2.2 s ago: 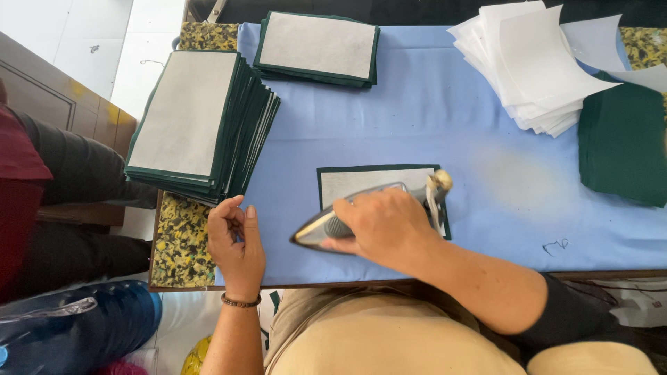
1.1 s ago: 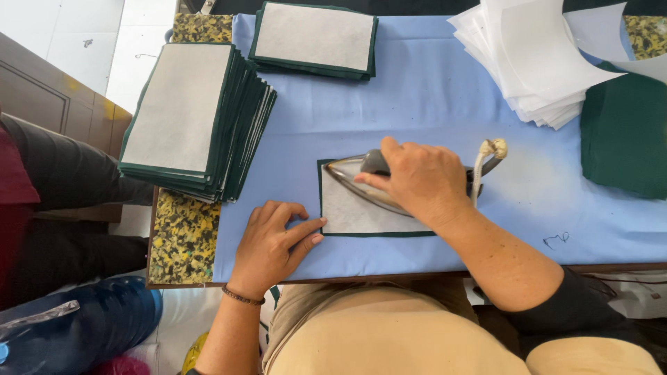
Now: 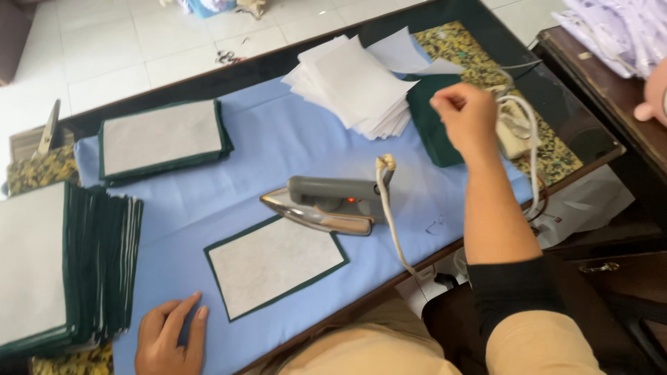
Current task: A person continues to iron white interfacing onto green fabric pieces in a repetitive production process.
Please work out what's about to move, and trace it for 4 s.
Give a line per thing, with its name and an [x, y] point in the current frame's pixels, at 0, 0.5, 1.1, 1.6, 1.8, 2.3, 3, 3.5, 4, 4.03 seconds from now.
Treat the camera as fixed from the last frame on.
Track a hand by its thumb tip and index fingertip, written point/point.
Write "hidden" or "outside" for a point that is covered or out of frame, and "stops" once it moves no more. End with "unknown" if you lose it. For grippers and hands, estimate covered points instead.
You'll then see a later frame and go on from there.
grey electric iron: [327, 205] [327, 205] [327, 205] [327, 205] [327, 205] [327, 205] [327, 205] [335, 201] [371, 176] [371, 176]
dark green fabric piece: [440, 120] [450, 120] [436, 113] [438, 112] [436, 115] [436, 115] [437, 116] [342, 170] [338, 193] [320, 213]
left hand: [201, 308]/[196, 296] [200, 308]/[194, 296] [201, 310]/[196, 297] [202, 310]/[196, 297] [202, 309]/[197, 297] [202, 309]/[196, 296] [202, 308]/[197, 297] [201, 310]/[196, 295] [247, 280]/[233, 249] [259, 280]/[241, 240]
right hand: [432, 100]/[434, 101] [423, 109]/[424, 114] [429, 105]/[439, 100] [454, 96]/[461, 93] [451, 103]/[446, 95] [449, 103]/[450, 98] [439, 92]/[429, 85] [334, 192]/[362, 190] [332, 207]/[325, 206] [324, 224]/[315, 224]

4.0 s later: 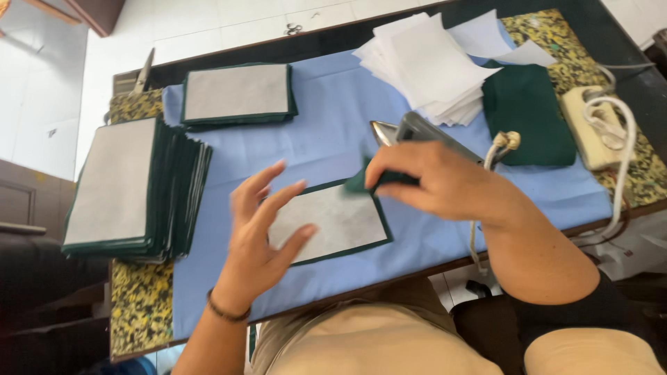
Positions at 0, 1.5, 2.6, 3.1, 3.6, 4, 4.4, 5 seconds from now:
dark green fabric piece: [377, 179] [324, 212] [328, 220] stops
white interfacing sheet: [495, 43] [495, 43] [495, 43] [498, 40] [487, 57] [358, 177] [324, 201] [324, 216]
left hand: [310, 229]/[300, 187] [271, 249]/[275, 244] [269, 263]/[263, 253] unknown
right hand: [381, 189]/[373, 186] [371, 229]/[368, 229] [563, 45]/[562, 37] [518, 73]/[513, 71] [528, 94]/[518, 85] [464, 196]/[449, 187] [381, 183]/[388, 162] [369, 200]/[366, 196]

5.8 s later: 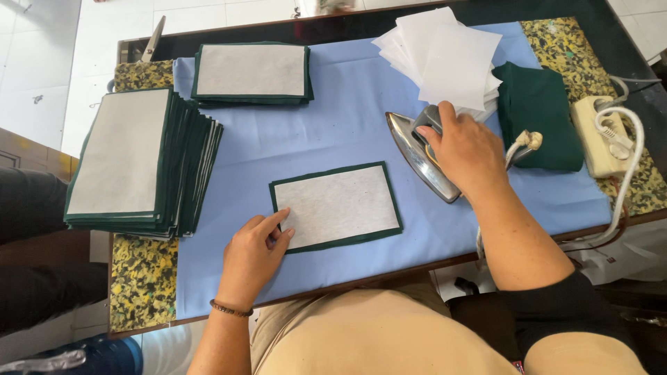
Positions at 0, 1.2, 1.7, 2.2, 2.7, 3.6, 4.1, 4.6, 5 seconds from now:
grey electric iron: [440, 153] [349, 181] [331, 181] [323, 193] [325, 192] [323, 217] [328, 217] [354, 214] [361, 204]
left hand: [289, 232]/[286, 214] [285, 236]/[265, 204] [281, 245]/[274, 233] [279, 251]/[241, 219] [219, 238]/[215, 234] [213, 238]/[200, 228] [218, 239]/[211, 229] [229, 239]/[224, 231] [229, 240]/[225, 231]
right hand: [424, 128]/[446, 116] [317, 184]/[343, 167] [296, 187]/[327, 172] [289, 203]/[321, 186] [288, 204]/[321, 185] [296, 237]/[322, 216] [302, 238]/[326, 217] [332, 232]/[359, 216] [331, 213]/[363, 200]

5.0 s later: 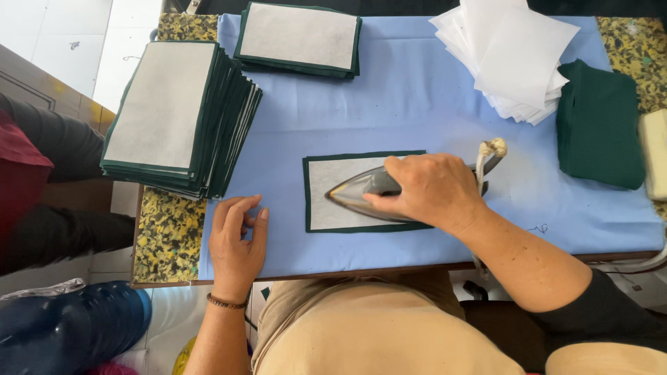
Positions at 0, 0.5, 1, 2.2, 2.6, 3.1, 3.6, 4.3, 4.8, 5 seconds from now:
grey electric iron: [401, 192] [391, 176] [361, 170] [361, 171] [354, 164] [348, 198] [352, 207] [390, 191] [408, 174] [415, 169]
left hand: [261, 209]/[258, 200] [263, 209]/[260, 200] [263, 210]/[261, 201] [264, 209]/[265, 203] [261, 210]/[262, 201] [247, 212]/[239, 198] [249, 212]/[246, 202] [309, 244]/[313, 230] stops
right hand: [370, 196]/[406, 187] [353, 180]/[388, 166] [325, 175]/[356, 160] [324, 173]/[356, 157] [315, 164]/[349, 152] [313, 209]/[343, 192] [324, 228]/[347, 205] [357, 193]/[393, 184] [371, 171]/[411, 161] [380, 165]/[418, 155]

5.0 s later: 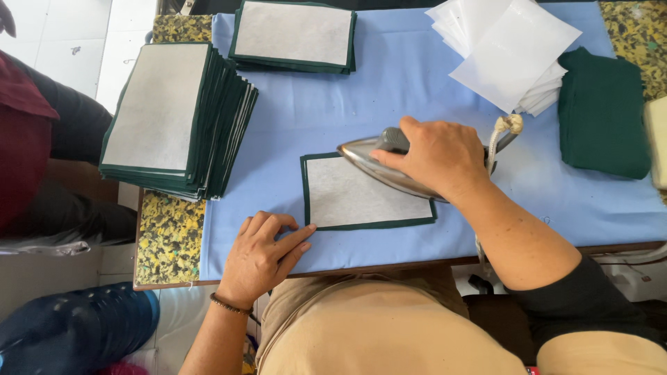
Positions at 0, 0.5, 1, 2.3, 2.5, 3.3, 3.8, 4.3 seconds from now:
grey electric iron: [412, 165] [410, 196] [369, 196] [399, 157] [407, 168] [381, 202] [352, 193] [360, 178]
right hand: [376, 161]/[415, 150] [379, 209]/[415, 196] [336, 209]/[366, 192] [361, 155]/[401, 144] [373, 171]/[411, 155] [352, 217]/[384, 201] [316, 203]/[347, 186] [319, 182]/[354, 165]

